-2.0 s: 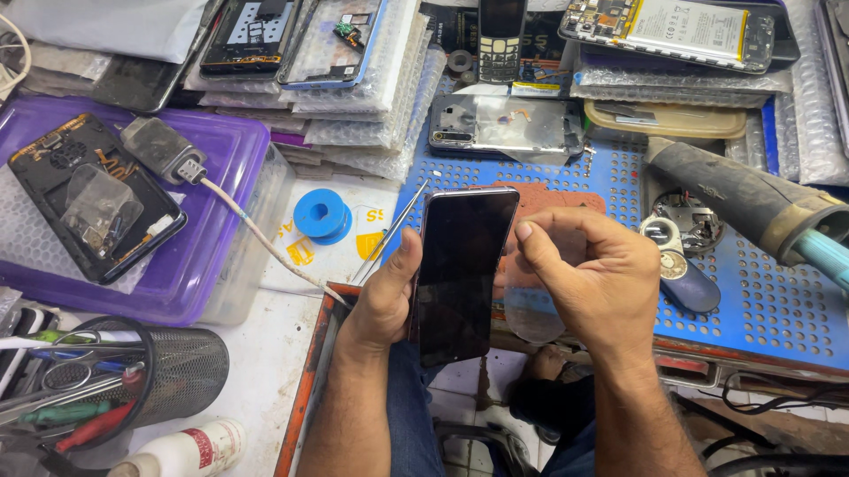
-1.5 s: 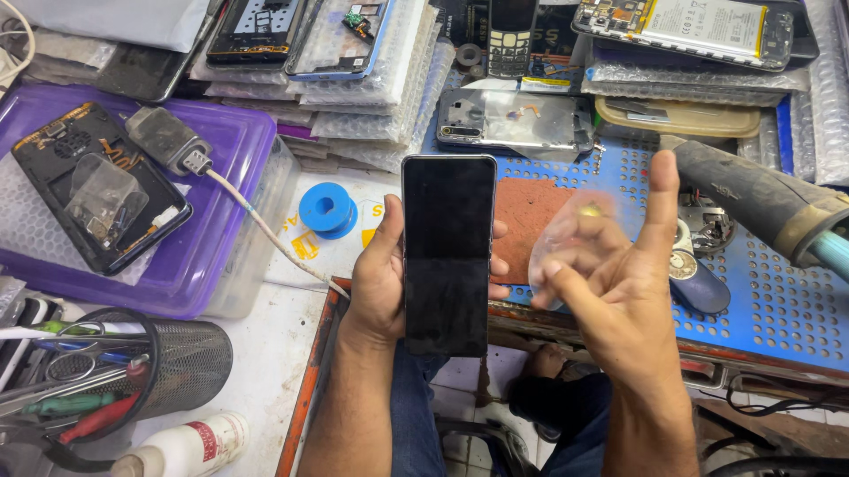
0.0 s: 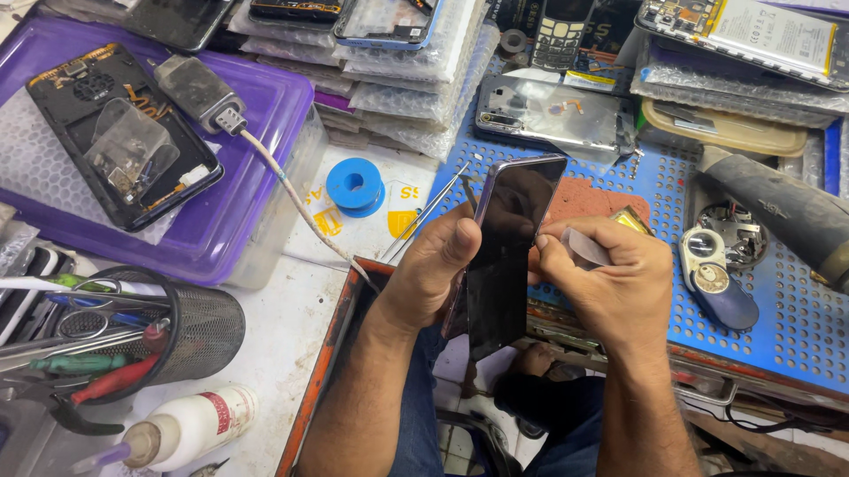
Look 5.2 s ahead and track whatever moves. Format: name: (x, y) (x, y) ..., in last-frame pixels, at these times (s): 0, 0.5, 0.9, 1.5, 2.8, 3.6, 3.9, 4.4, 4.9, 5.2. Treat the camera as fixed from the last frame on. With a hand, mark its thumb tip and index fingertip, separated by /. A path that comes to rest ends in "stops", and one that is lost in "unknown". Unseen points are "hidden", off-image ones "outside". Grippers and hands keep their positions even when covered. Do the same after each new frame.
purple foldable phone with loose black screen: (501, 254) (500, 255) (503, 257) (478, 245) (488, 245) (477, 240) (476, 237) (474, 238) (466, 230) (466, 231)
clear thin plastic sheet: (584, 246) (570, 248) (569, 249) (599, 237) (610, 251) (609, 232) (701, 215) (704, 247) (620, 219) (600, 238)
left hand: (463, 229)/(525, 243) (485, 243)/(528, 211) (483, 233)/(529, 213) (419, 172)/(514, 188) (434, 179)/(519, 201) (416, 167)/(510, 178) (416, 165)/(508, 172) (417, 164)/(514, 170) (413, 160)/(504, 169) (413, 159)/(506, 169)
right hand: (542, 240)/(545, 238) (539, 239)/(556, 234) (540, 241)/(556, 237) (603, 232)/(584, 223) (541, 242)/(571, 258) (560, 241)/(573, 225) (631, 268)/(637, 225) (589, 267)/(626, 241) (571, 268)/(619, 178) (579, 246)/(582, 231)

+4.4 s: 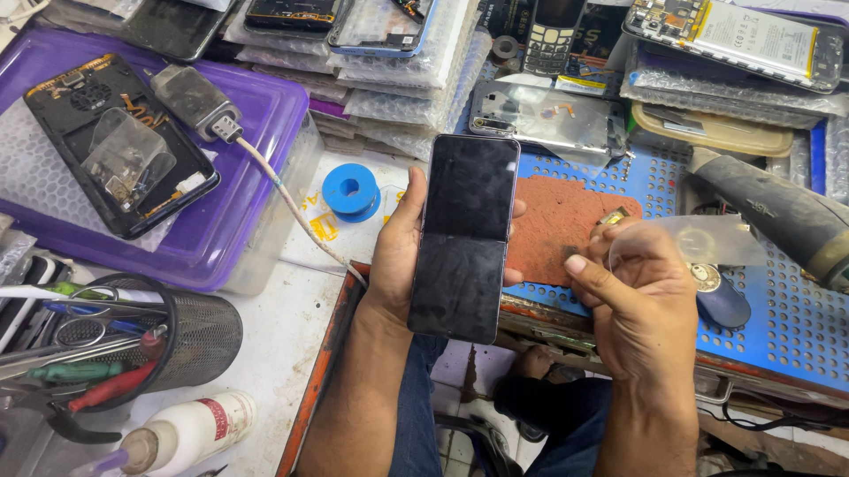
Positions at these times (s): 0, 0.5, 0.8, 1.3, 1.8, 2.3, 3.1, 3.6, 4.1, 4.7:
purple foldable phone with loose black screen: (463, 238) (456, 232) (455, 233) (452, 231) (459, 229) (483, 242) stops
clear thin plastic sheet: (685, 244) (605, 218) (586, 237) (585, 236) (631, 235) (602, 272) (616, 255) (662, 265) (741, 275) (728, 277)
left hand: (407, 167)/(501, 172) (403, 164)/(491, 171) (402, 163)/(493, 171) (403, 165)/(490, 168) (406, 169)/(484, 168) (414, 178)/(490, 196) (419, 178)/(502, 214) (416, 176)/(496, 208) (412, 176)/(502, 200) (416, 180)/(493, 201)
right hand: (575, 265)/(611, 239) (559, 266)/(603, 178) (566, 245)/(569, 231) (566, 255)/(606, 214) (567, 274)/(587, 245) (528, 274)/(541, 265) (530, 266)/(547, 245) (651, 286)/(657, 259) (743, 279)/(757, 273) (702, 283)/(718, 286)

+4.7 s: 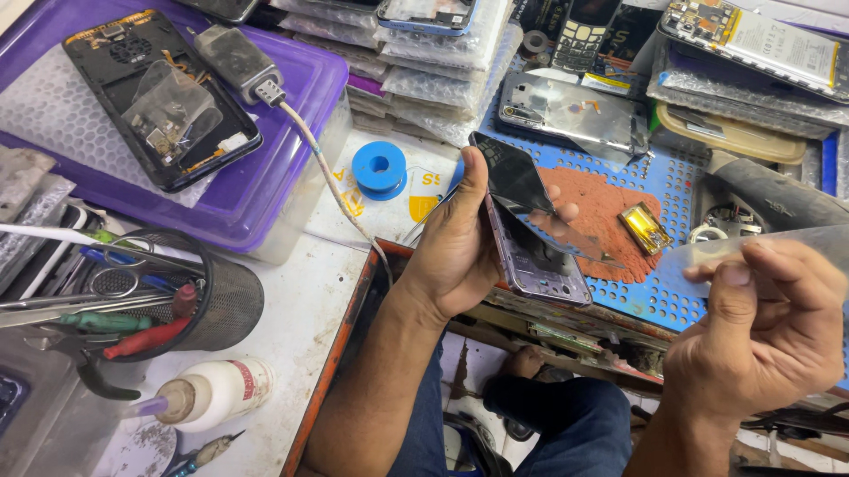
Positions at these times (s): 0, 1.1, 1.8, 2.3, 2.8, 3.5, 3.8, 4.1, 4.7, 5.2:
purple foldable phone with loose black screen: (528, 223) (526, 210) (530, 225) (539, 232) (542, 235) (543, 235) (542, 237) (545, 239) (550, 244) (553, 244)
clear thin plastic sheet: (756, 262) (766, 252) (697, 240) (725, 260) (723, 253) (716, 266) (710, 269) (695, 279) (686, 293) (706, 273)
left hand: (464, 153)/(537, 179) (471, 156)/(561, 169) (471, 152)/(575, 160) (474, 166)/(579, 169) (471, 170)/(588, 172) (471, 174)/(583, 170) (471, 175)/(580, 169) (477, 180)/(587, 177) (480, 193)/(589, 179) (481, 196)/(586, 185)
right hand: (730, 269)/(747, 271) (698, 263)/(729, 254) (676, 227)/(705, 223) (624, 234)/(634, 214) (615, 231)/(638, 216) (619, 235)/(636, 222) (615, 234)/(632, 222) (611, 234)/(631, 218) (604, 244)/(634, 228) (608, 242)/(636, 227)

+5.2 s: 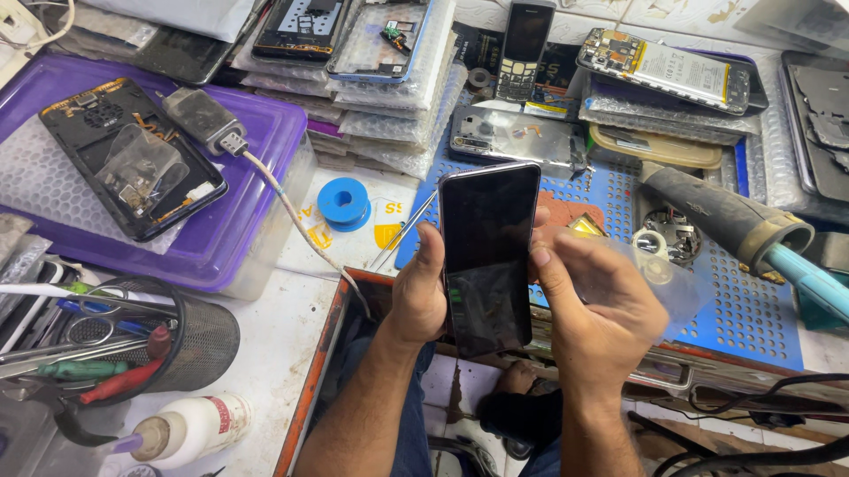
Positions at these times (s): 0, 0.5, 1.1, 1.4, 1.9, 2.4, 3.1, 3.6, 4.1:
left hand: (418, 224)/(514, 207) (423, 225)/(521, 216) (424, 229)/(523, 212) (427, 231)/(523, 213) (435, 232)/(519, 226) (435, 234)/(502, 214) (432, 227)/(498, 208) (432, 228)/(495, 207) (437, 231)/(505, 220)
right hand: (543, 255)/(564, 240) (547, 253)/(566, 240) (547, 248)/(566, 236) (546, 246)/(565, 234) (548, 243)/(567, 232) (544, 238)/(563, 226) (538, 241)/(555, 231) (538, 242)/(551, 232) (539, 236)/(556, 226)

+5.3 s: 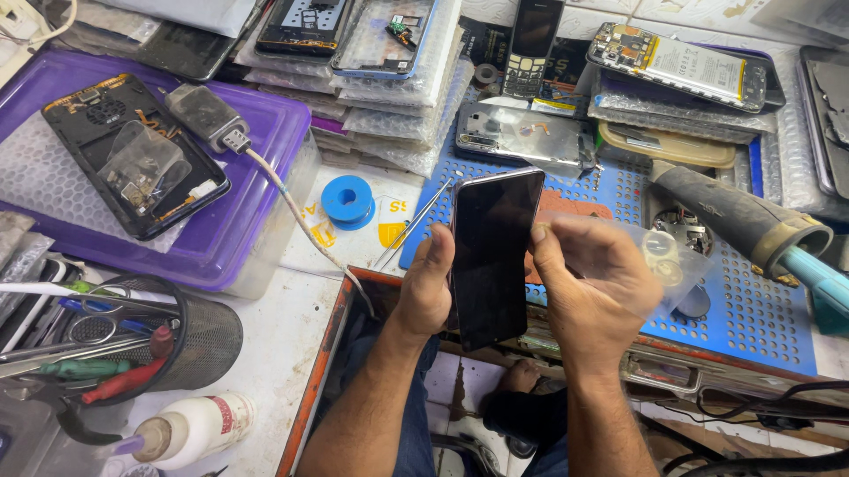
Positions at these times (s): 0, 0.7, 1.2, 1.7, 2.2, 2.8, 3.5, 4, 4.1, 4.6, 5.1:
purple foldable phone with loose black screen: (494, 260) (497, 258) (498, 260) (497, 260) (494, 260) (494, 259) (496, 259) (482, 260) (477, 258) (471, 250) (470, 242)
clear thin plastic sheet: (630, 257) (632, 264) (639, 255) (642, 247) (633, 252) (628, 268) (632, 258) (633, 244) (631, 240) (620, 234) (636, 247)
left hand: (437, 224)/(504, 217) (439, 225)/(504, 214) (444, 230)/(508, 215) (444, 232)/(505, 215) (440, 225)/(505, 211) (439, 224)/(506, 213) (441, 227)/(508, 217) (420, 203)/(502, 209) (414, 202)/(502, 201) (418, 186)/(509, 190) (420, 184)/(500, 180)
right hand: (544, 233)/(559, 225) (545, 234)/(560, 226) (547, 225)/(561, 220) (551, 219)/(568, 213) (545, 228)/(560, 220) (541, 238)/(556, 232) (544, 232)/(558, 225) (540, 227)/(555, 219) (539, 227)/(552, 219) (547, 223)/(554, 211) (566, 230)/(575, 221)

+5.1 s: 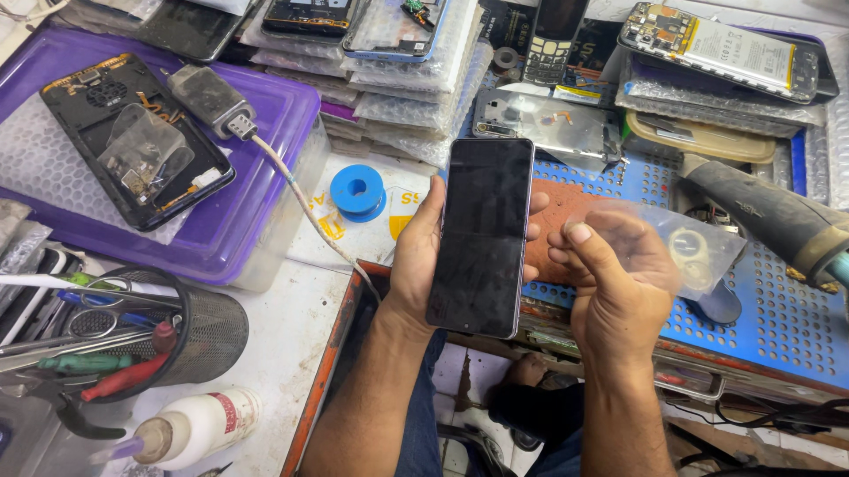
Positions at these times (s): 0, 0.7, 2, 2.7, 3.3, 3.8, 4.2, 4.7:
purple foldable phone with loose black screen: (482, 237) (492, 239) (493, 243) (489, 255) (496, 278) (527, 208) (493, 207) (467, 207)
clear thin plastic sheet: (661, 246) (654, 256) (654, 253) (672, 264) (589, 151) (657, 130) (649, 175) (667, 216)
left hand: (430, 175)/(516, 172) (440, 188)/(506, 188) (451, 198)/(510, 197) (459, 199)/(525, 220) (472, 209)/(556, 242) (339, 274)/(432, 138) (347, 230)/(465, 112) (362, 116)/(477, 92)
right hand: (584, 226)/(594, 217) (581, 242)/(609, 214) (582, 237)/(624, 198) (647, 234)/(629, 216) (547, 144)/(538, 137) (611, 129)/(585, 122) (614, 160)/(589, 152) (600, 215)/(585, 201)

